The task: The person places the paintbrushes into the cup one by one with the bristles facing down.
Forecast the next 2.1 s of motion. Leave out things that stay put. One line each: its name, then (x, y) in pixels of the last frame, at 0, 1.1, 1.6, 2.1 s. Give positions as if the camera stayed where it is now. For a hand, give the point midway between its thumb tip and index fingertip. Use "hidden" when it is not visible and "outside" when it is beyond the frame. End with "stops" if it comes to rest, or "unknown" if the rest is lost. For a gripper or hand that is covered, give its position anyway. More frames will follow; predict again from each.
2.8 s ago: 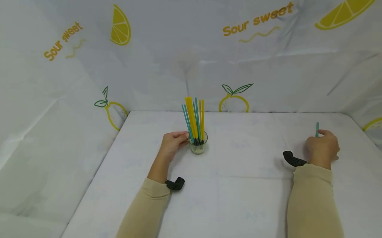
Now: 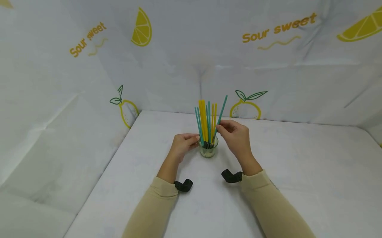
thin teal paintbrush: (219, 122) (212, 127) stops
right hand: (222, 125) (214, 133) (215, 133) unknown

